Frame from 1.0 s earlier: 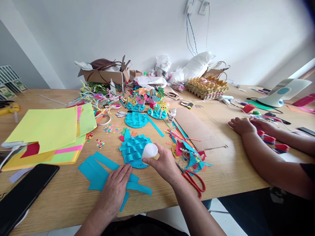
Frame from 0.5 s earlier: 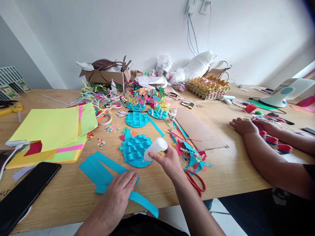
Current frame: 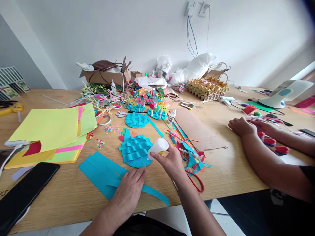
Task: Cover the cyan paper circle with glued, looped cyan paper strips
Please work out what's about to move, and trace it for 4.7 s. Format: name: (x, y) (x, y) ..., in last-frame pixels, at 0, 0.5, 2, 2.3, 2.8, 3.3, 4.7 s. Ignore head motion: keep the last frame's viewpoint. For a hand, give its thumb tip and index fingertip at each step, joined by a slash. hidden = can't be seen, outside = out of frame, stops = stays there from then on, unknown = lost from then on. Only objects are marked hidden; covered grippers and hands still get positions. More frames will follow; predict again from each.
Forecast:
white glue bottle with yellow label: (159, 147) (159, 148) (157, 148) (158, 148) (159, 147) (158, 147) (173, 150)
right hand: (151, 152)/(155, 147) (151, 154)/(155, 148) (150, 154)/(153, 148) (150, 154)/(154, 148) (150, 153)/(154, 148) (151, 153)/(155, 148) (171, 149)/(173, 146)

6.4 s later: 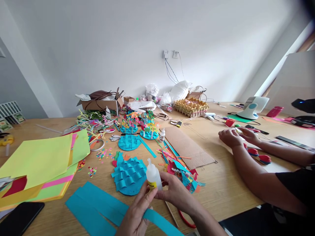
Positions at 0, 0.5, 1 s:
white glue bottle with yellow label: (154, 178) (157, 138) (155, 140)
right hand: (154, 192)/(150, 182) (155, 145)/(157, 141) (158, 145)/(159, 143)

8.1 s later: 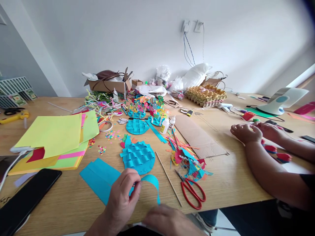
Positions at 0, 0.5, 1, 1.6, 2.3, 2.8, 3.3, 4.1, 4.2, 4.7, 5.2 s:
long cyan paper strip: (149, 178) (166, 183) (164, 170) (156, 163) (153, 160) (152, 158) (143, 166) (143, 170) (145, 167) (153, 162) (151, 163)
left hand: (137, 179)/(142, 184) (139, 191)/(145, 193) (134, 185)/(137, 185) (128, 178)/(136, 178) (132, 176)/(135, 179) (134, 175)/(136, 176) (135, 174)/(136, 174) (135, 172)/(138, 169) (136, 172)/(139, 169) (134, 175)/(138, 176) (133, 175)/(140, 174)

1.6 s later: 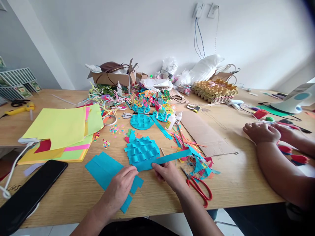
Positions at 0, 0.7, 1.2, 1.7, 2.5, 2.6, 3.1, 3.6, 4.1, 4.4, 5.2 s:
long cyan paper strip: (161, 160) (158, 156) (157, 155) (148, 162) (148, 166) (150, 163) (158, 158) (156, 159) (161, 155) (161, 156) (159, 159)
left hand: (133, 174)/(141, 174) (137, 171)/(140, 175) (139, 170)/(140, 171) (139, 170)/(140, 169) (140, 167)/(143, 165) (141, 168)/(143, 165) (138, 170)/(143, 172) (137, 171)/(145, 170) (143, 168)/(148, 165) (145, 166)/(151, 163) (146, 167)/(152, 165)
right hand: (152, 164)/(158, 172) (152, 163)/(151, 166) (149, 162)/(147, 163) (147, 164)/(150, 172) (147, 165)/(151, 172) (149, 163)/(152, 171) (153, 163)/(154, 173) (152, 161)/(152, 175) (152, 162)/(152, 171) (151, 162)/(154, 174) (157, 160)/(157, 168)

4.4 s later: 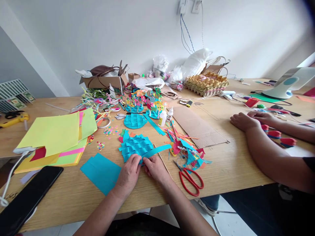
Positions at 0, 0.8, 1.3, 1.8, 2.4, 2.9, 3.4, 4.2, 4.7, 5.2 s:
left hand: (138, 163)/(143, 160) (139, 164)/(145, 161) (138, 164)/(145, 161) (138, 165)/(144, 162) (138, 165)/(143, 164) (138, 165)/(143, 162) (138, 166)/(144, 162) (146, 160)/(151, 157) stops
right hand: (144, 158)/(146, 170) (150, 156)/(150, 163) (150, 156)/(149, 162) (149, 156)/(149, 162) (149, 157)/(149, 162) (150, 155)/(151, 161) (154, 152)/(157, 161) (150, 154)/(154, 161) (158, 153)/(159, 158) (157, 152)/(156, 155)

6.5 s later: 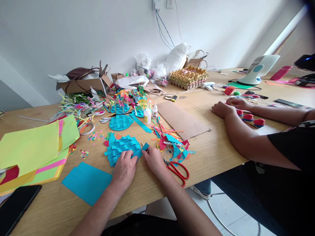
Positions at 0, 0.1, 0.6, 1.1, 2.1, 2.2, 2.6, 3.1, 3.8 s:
long cyan paper strip: (139, 153) (140, 154) (138, 155) (134, 158) stops
thin wooden skewer: (142, 145) (142, 145) (142, 145) (142, 145) (142, 145) (142, 145) (142, 145) (154, 164) (172, 183)
left hand: (135, 161)/(138, 159) (135, 161)/(139, 158) (129, 176)/(136, 172) (117, 179)/(123, 173) (118, 172)/(124, 169) (118, 172)/(124, 169) (119, 171)/(124, 171) (119, 169)/(125, 167) (117, 173)/(121, 169)
right hand: (143, 151)/(144, 154) (143, 151)/(143, 154) (145, 150)/(148, 142) (143, 160)/(137, 161) (140, 161)/(136, 160) (139, 164)/(134, 164) (147, 164)/(146, 167) (158, 165)/(158, 168) (171, 181)/(170, 182)

